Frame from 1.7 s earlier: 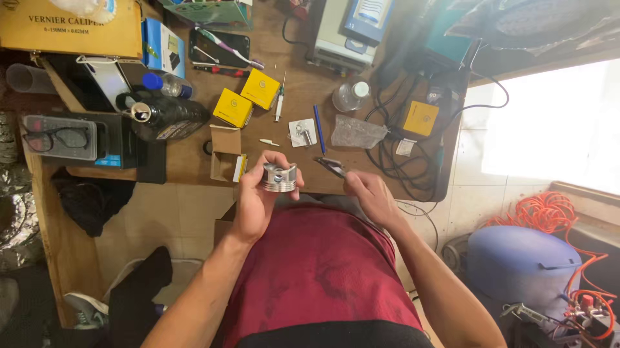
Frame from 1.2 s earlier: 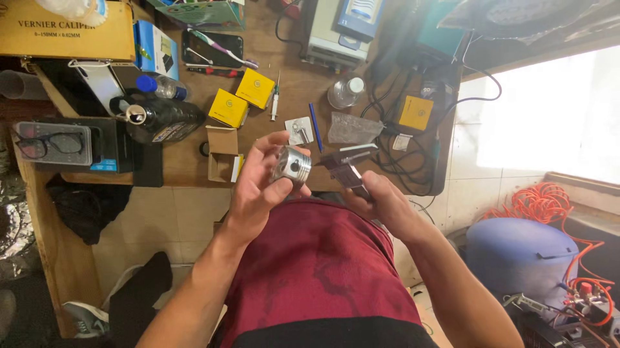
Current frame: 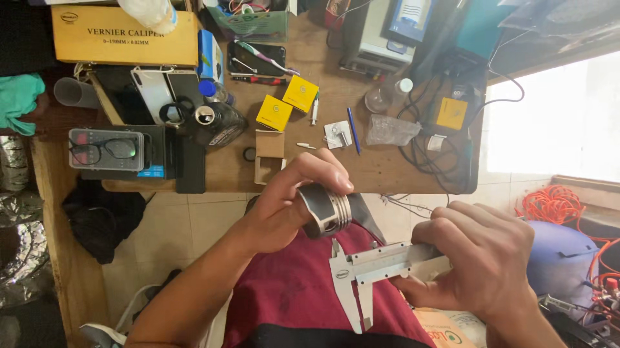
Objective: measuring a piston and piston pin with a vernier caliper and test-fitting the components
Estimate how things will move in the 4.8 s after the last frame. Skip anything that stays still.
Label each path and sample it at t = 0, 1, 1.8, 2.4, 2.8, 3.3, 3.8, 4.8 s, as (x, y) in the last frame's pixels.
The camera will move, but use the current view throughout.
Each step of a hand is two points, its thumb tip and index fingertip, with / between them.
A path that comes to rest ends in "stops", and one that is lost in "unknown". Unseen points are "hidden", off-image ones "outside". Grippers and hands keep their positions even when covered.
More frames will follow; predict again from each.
silver metal piston: (325, 210) (308, 196) (309, 194) (305, 195) (312, 191) (314, 192) (318, 196) (326, 196)
steel vernier caliper: (395, 260) (388, 254) (370, 240) (365, 243) (368, 240) (376, 238) (374, 240) (377, 244)
left hand: (309, 205)/(340, 188) (285, 182)/(324, 178) (290, 184)/(332, 178) (288, 187)/(329, 178) (296, 182)/(334, 174) (299, 182)/(338, 175) (302, 187)/(342, 181) (314, 187)/(347, 183)
right hand: (386, 275)/(423, 245) (378, 273)/(413, 236) (362, 259)/(403, 232) (356, 257)/(393, 232) (361, 253)/(395, 227) (369, 249)/(392, 219) (369, 254)/(390, 217) (377, 263)/(371, 216)

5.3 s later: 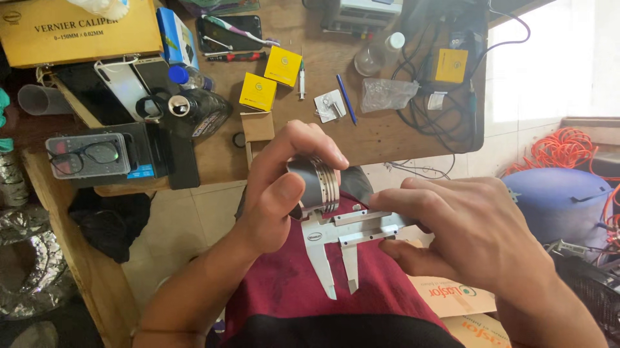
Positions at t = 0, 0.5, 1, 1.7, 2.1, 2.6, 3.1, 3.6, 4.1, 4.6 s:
silver metal piston: (314, 187) (312, 181) (303, 181) (304, 179) (305, 171) (308, 168) (304, 174) (311, 177) stops
left hand: (294, 179)/(337, 164) (292, 170)/(335, 160) (283, 166)/(329, 160) (285, 165)/(330, 160) (285, 157)/(329, 151) (288, 150)/(332, 149) (283, 159)/(329, 153) (292, 161)/(336, 157) (294, 169)/(336, 160) (299, 165)/(337, 157)
right hand: (381, 238)/(383, 198) (378, 243)/(366, 195) (370, 240)/(356, 196) (373, 235)/(349, 199) (375, 229)/(364, 189) (380, 228)/(359, 189) (371, 236)/(354, 189) (376, 239)/(351, 195) (381, 231)/(351, 197) (382, 229)/(363, 198)

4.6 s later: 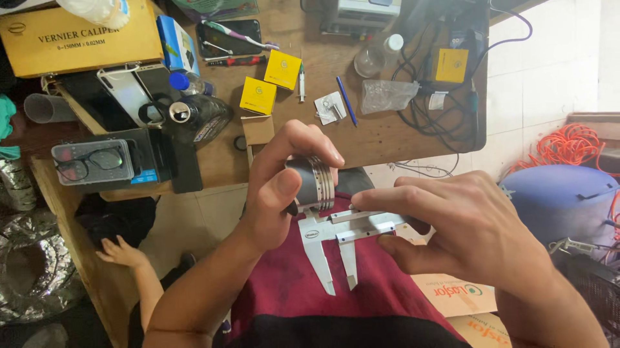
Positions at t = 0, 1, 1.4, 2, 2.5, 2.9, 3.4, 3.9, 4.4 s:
silver metal piston: (310, 185) (307, 185) (305, 193) (306, 193) (311, 142) hidden hidden hidden hidden
steel vernier caliper: (379, 223) (378, 221) (376, 226) (375, 221) (381, 227) (385, 209) (441, 195) (463, 135) (381, 130)
left hand: (292, 173)/(333, 163) (288, 177)/(329, 163) (286, 184)/(328, 170) (287, 182)/(328, 169) (307, 128)/(322, 122) (328, 154)/(329, 138) (321, 159)/(332, 143) (339, 145)/(338, 131) (339, 137)/(337, 137)
right hand: (380, 233)/(360, 202) (377, 230)/(357, 202) (377, 232)/(356, 209) (382, 242)/(366, 189) (380, 250)/(374, 207) (377, 226)/(388, 185) (433, 214)/(445, 162) (456, 161)/(467, 105) (378, 151)/(393, 105)

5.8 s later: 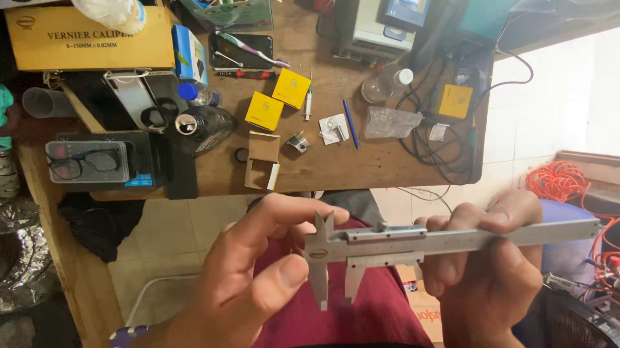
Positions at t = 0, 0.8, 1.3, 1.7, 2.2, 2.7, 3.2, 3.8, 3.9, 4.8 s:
steel vernier caliper: (411, 243) (425, 263) (435, 271) (440, 274) (438, 276) (404, 247) (404, 249) (425, 265) (427, 268) (428, 272)
left hand: (301, 262)/(336, 217) (314, 269)/(352, 241) (323, 274)/(356, 246) (328, 281)/(360, 250) (327, 279)/(361, 249) (300, 248)/(328, 221) (300, 254)/(326, 225) (315, 271)/(341, 239) (317, 275)/(343, 242) (318, 278)/(344, 246)
right hand: (508, 244)/(493, 232) (522, 266)/(510, 252) (534, 275)/(524, 264) (536, 280)/(523, 267) (532, 278)/(519, 268) (520, 255)/(491, 244) (508, 250)/(498, 237) (533, 265)/(517, 250) (534, 267)/(521, 251) (538, 270)/(521, 255)

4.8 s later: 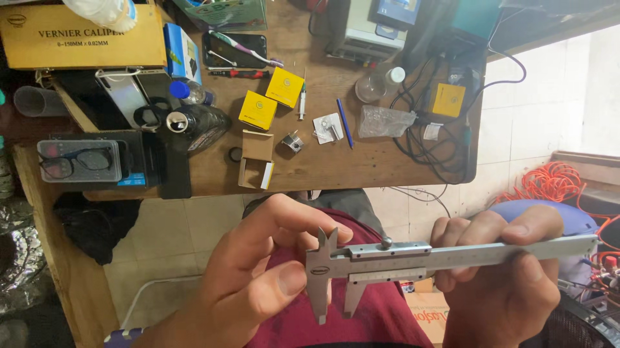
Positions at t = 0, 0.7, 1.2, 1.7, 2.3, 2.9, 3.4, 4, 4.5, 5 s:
steel vernier caliper: (416, 261) (423, 263) (428, 268) (427, 277) (428, 278) (429, 281) (430, 285) (432, 286) (432, 286) (428, 283)
left hand: (303, 267)/(331, 236) (310, 270)/(338, 238) (313, 275)/(346, 244) (313, 284)/(346, 254) (315, 287)/(342, 251) (313, 286)/(348, 256) (311, 288)/(345, 257) (317, 290)/(346, 259) (320, 292)/(349, 260) (314, 288)/(344, 258)
right hand: (527, 258)/(509, 243) (539, 262)/(518, 245) (544, 269)/(525, 252) (543, 281)/(522, 259) (541, 277)/(523, 262) (545, 284)/(525, 265) (547, 288)/(529, 272) (548, 290)/(527, 273) (544, 290)/(526, 273) (541, 285)/(524, 267)

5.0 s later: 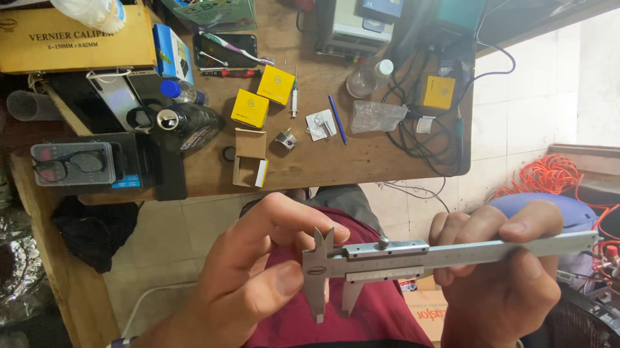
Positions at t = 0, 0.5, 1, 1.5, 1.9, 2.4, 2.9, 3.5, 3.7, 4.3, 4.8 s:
steel vernier caliper: (414, 259) (411, 255) (411, 255) (411, 254) (412, 254) (414, 256) (418, 261) (423, 276) stops
left hand: (300, 268)/(331, 239) (297, 263)/(325, 236) (295, 263)/(328, 234) (297, 262)/(326, 232) (298, 255)/(327, 228) (302, 259)/(330, 231) (304, 270)/(334, 238) (309, 291)/(336, 249) (306, 288)/(336, 250) (305, 282)/(332, 247) (304, 277)/(334, 243)
right hand: (525, 257)/(508, 240) (526, 252)/(505, 236) (525, 252)/(507, 236) (522, 253)/(504, 234) (526, 253)/(508, 238) (527, 258)/(510, 241) (527, 260)/(510, 243) (530, 269)/(511, 251) (531, 270)/(512, 252) (532, 274)/(515, 255) (542, 282)/(523, 263)

